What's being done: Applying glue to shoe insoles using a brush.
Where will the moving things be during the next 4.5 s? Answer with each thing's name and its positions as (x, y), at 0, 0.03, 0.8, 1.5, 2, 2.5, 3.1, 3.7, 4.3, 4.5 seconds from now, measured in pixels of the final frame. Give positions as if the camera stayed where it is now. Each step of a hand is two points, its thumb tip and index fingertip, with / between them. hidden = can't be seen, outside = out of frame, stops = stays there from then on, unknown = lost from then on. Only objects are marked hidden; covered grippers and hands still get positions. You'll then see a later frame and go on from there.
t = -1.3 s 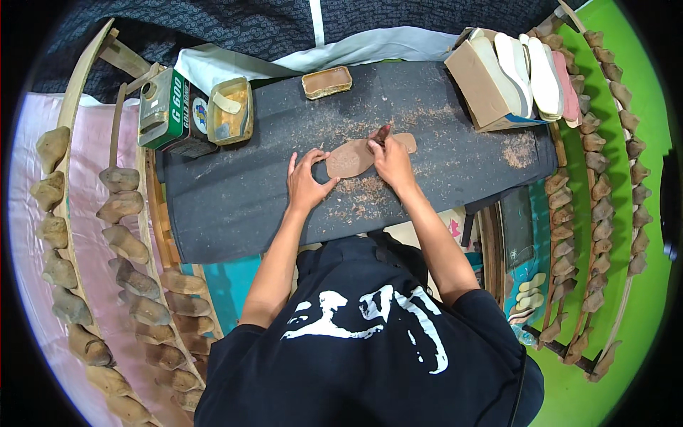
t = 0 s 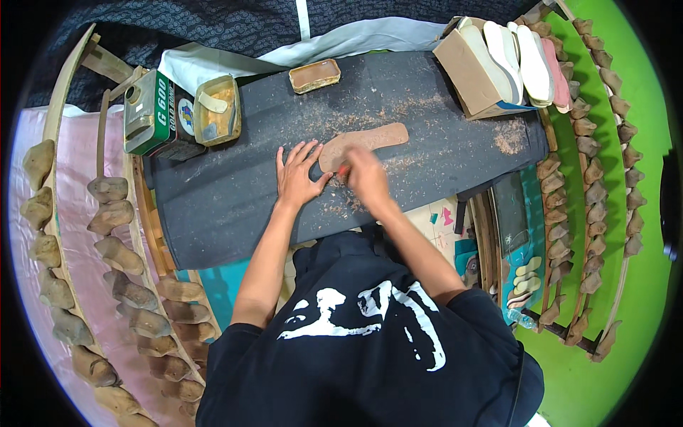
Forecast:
glue brush with reddish handle: (346, 167) (335, 174) (352, 153) (366, 140) (354, 146) (373, 125) (334, 153) (375, 142) (372, 133) (415, 119)
right hand: (357, 166)/(350, 154) (348, 173)/(339, 161) (344, 156)/(351, 159) (364, 147)/(362, 142) (356, 140)/(356, 132) (370, 125)/(373, 122) (329, 152)/(332, 149) (365, 141)/(369, 142) (361, 142)/(363, 138) (406, 122)/(408, 119)

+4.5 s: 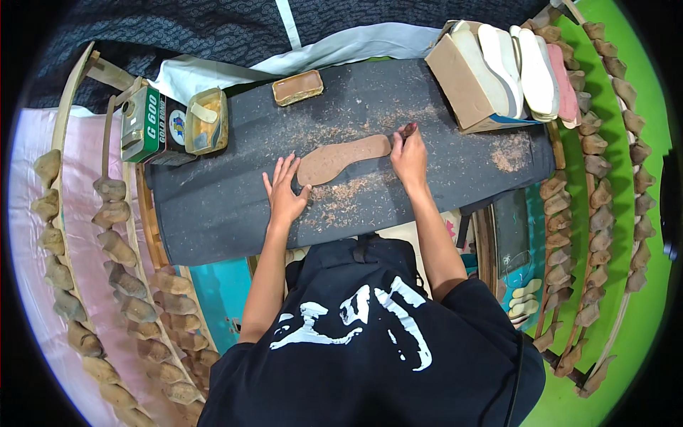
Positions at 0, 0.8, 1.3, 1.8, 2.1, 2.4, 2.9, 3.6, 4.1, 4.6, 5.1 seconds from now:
brown and gray shoe insole: (344, 155) (344, 155) (344, 155) (344, 155) (344, 155) (344, 155) (344, 155) (344, 155) (343, 159) (349, 166) (325, 199)
glue brush with reddish handle: (403, 132) (392, 133) (341, 137) (341, 153) (396, 115) (343, 78) (312, 73) (314, 78) stops
left hand: (307, 188)/(298, 160) (307, 191)/(297, 162) (312, 189)/(302, 160) (315, 189)/(304, 160) (307, 191)/(303, 164) (297, 159)/(293, 139) (302, 126)/(283, 105) (299, 154)/(283, 146) (300, 177)/(295, 177) (287, 165)/(299, 160) (287, 219)/(277, 205)
right hand: (392, 135)/(396, 131) (388, 139)/(386, 132) (332, 147)/(336, 143) (334, 158)/(339, 157) (394, 116)/(400, 112) (345, 85)/(352, 78) (307, 89)/(317, 81) (362, 92)/(365, 92) (387, 158)/(390, 144) (410, 164)/(407, 155) (381, 191)/(369, 180)

